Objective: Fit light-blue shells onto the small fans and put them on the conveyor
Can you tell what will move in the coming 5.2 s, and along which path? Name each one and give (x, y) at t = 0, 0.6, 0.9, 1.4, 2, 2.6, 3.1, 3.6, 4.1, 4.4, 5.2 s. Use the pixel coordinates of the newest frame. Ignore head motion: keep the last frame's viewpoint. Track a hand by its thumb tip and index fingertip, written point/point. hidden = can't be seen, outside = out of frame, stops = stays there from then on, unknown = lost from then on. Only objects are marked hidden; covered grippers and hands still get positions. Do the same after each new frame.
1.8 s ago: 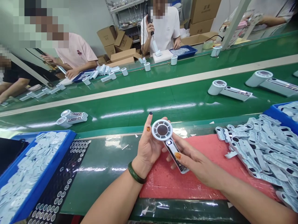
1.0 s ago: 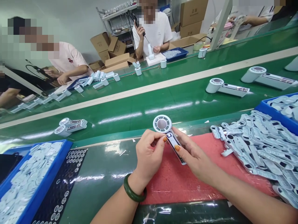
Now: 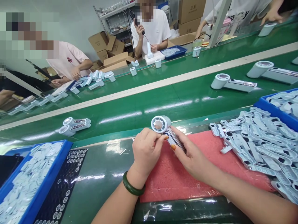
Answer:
light-blue handheld fan: (168, 134) (170, 132) (167, 135) (165, 134) (170, 132) (169, 131) (164, 99) (177, 92) stops
light-blue handheld fan: (74, 128) (74, 128) (74, 128) (74, 128) (74, 128) (74, 128) (74, 128) (74, 128) (104, 130) (125, 132) (157, 160)
light-blue shell cover: hidden hidden hidden hidden hidden hidden hidden hidden (211, 125) (188, 144) (165, 158)
left hand: (164, 135)/(161, 141) (166, 133)/(165, 132) (168, 135)/(167, 134) (168, 136)/(165, 138) (166, 134)/(164, 135) (166, 133)/(163, 135) (159, 131)/(158, 127) (108, 124)/(109, 118) unknown
right hand: (172, 144)/(171, 126) (177, 140)/(171, 124) (175, 144)/(171, 126) (173, 146)/(169, 126) (175, 139)/(169, 125) (171, 142)/(168, 125) (167, 110)/(166, 103) (194, 102)/(193, 99) (207, 125)/(209, 125) (194, 144)/(185, 142) (171, 156)/(168, 161)

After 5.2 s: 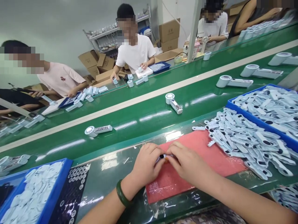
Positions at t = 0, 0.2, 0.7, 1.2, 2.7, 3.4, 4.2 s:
light-blue handheld fan: (174, 103) (174, 103) (173, 100) (201, 95) stops
light-blue handheld fan: (160, 158) (165, 156) (168, 157) (168, 153) (157, 114) (158, 108) (158, 108)
light-blue handheld fan: (98, 131) (98, 131) (98, 131) (98, 131) (98, 131) (114, 123) (167, 164)
light-blue shell cover: (165, 156) (168, 156) (168, 157) (167, 152) (157, 114) (158, 108) (158, 108)
light-blue shell cover: hidden hidden hidden hidden (214, 135) (199, 146) (184, 154)
left hand: (165, 159)/(166, 156) (165, 158)/(166, 157) (165, 160)/(166, 158) (164, 157)/(166, 156) (147, 116)/(150, 114) (115, 128)/(114, 122) (163, 166)/(163, 160)
right hand: (170, 155)/(169, 159) (171, 155)/(169, 158) (171, 112)/(168, 104) (170, 135)/(164, 133) (214, 143)/(209, 141) (195, 135)/(191, 131) (190, 153)/(184, 156)

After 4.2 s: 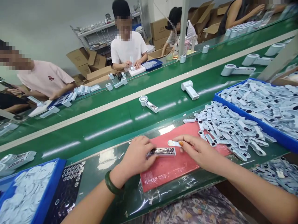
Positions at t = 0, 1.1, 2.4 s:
light-blue handheld fan: (157, 151) (158, 159) (161, 163)
light-blue shell cover: (175, 144) (162, 160) (160, 163)
left hand: (156, 157)/(156, 152) (159, 165)/(159, 159) (158, 166)/(162, 157)
right hand: (180, 142)/(175, 145) (163, 163)/(157, 154) (165, 163)/(158, 157)

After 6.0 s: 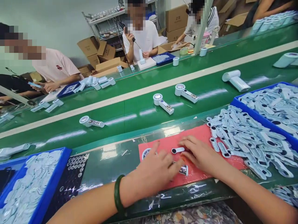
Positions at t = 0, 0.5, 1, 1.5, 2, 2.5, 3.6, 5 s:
light-blue handheld fan: (165, 163) (167, 162) (165, 163) (172, 164) (181, 167) (171, 163) (179, 176) (171, 100)
light-blue handheld fan: (92, 122) (92, 122) (92, 122) (92, 122) (92, 122) (92, 122) (92, 122) (113, 120)
light-blue shell cover: (178, 150) (176, 154) (174, 153) (180, 153) (186, 162) (178, 159) (180, 174) (171, 100)
left hand: (173, 171)/(181, 161) (166, 168)/(165, 156) (166, 164)/(165, 150) (168, 160)/(168, 148) (172, 156)/(173, 156) (160, 163)/(161, 149) (169, 178)/(171, 169) (122, 122)/(120, 117)
right hand: (183, 150)/(177, 146) (180, 155)/(177, 154) (181, 151)/(176, 150) (181, 154)/(178, 151) (182, 160)/(179, 160) (179, 159)/(175, 160) (173, 174)/(166, 165) (191, 159)/(187, 150)

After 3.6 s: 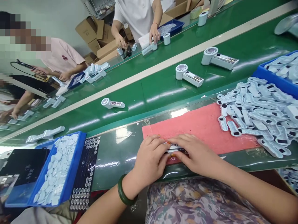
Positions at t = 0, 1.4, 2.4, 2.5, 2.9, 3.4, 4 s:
light-blue handheld fan: (171, 150) (168, 72) stops
light-blue handheld fan: (113, 104) (116, 101) (165, 136) (165, 137) (172, 144) (172, 145) (167, 129)
light-blue shell cover: (173, 148) (169, 72) stops
light-blue shell cover: hidden (189, 137) (172, 137) (172, 137) (173, 143) (171, 144) (163, 130)
left hand: (169, 155)/(172, 147) (123, 106)/(121, 101) (169, 138)/(170, 134) (169, 137)/(171, 135) (168, 149)/(171, 141) (167, 150)/(172, 144) (159, 127)/(163, 123)
right hand: (174, 152)/(167, 144) (193, 138)/(190, 130) (174, 137)/(174, 137) (175, 135)/(174, 137) (176, 146)/(169, 135) (177, 147)/(168, 138) (217, 131)/(218, 126)

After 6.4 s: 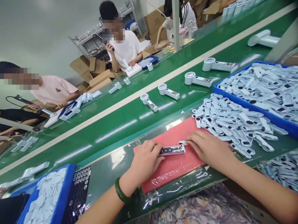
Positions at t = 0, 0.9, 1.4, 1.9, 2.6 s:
light-blue handheld fan: (168, 150) (157, 151) (168, 161) (167, 162) (133, 113)
light-blue shell cover: (183, 142) (166, 151) (171, 159) (169, 161) (133, 113)
left hand: (162, 158)/(162, 148) (163, 153)/(166, 151) (166, 169)/(169, 162) (168, 168)/(169, 159) (131, 115)/(137, 110)
right hand: (191, 141)/(188, 143) (171, 149)/(169, 152) (173, 164)/(165, 157) (173, 164)/(166, 156) (197, 124)/(201, 121)

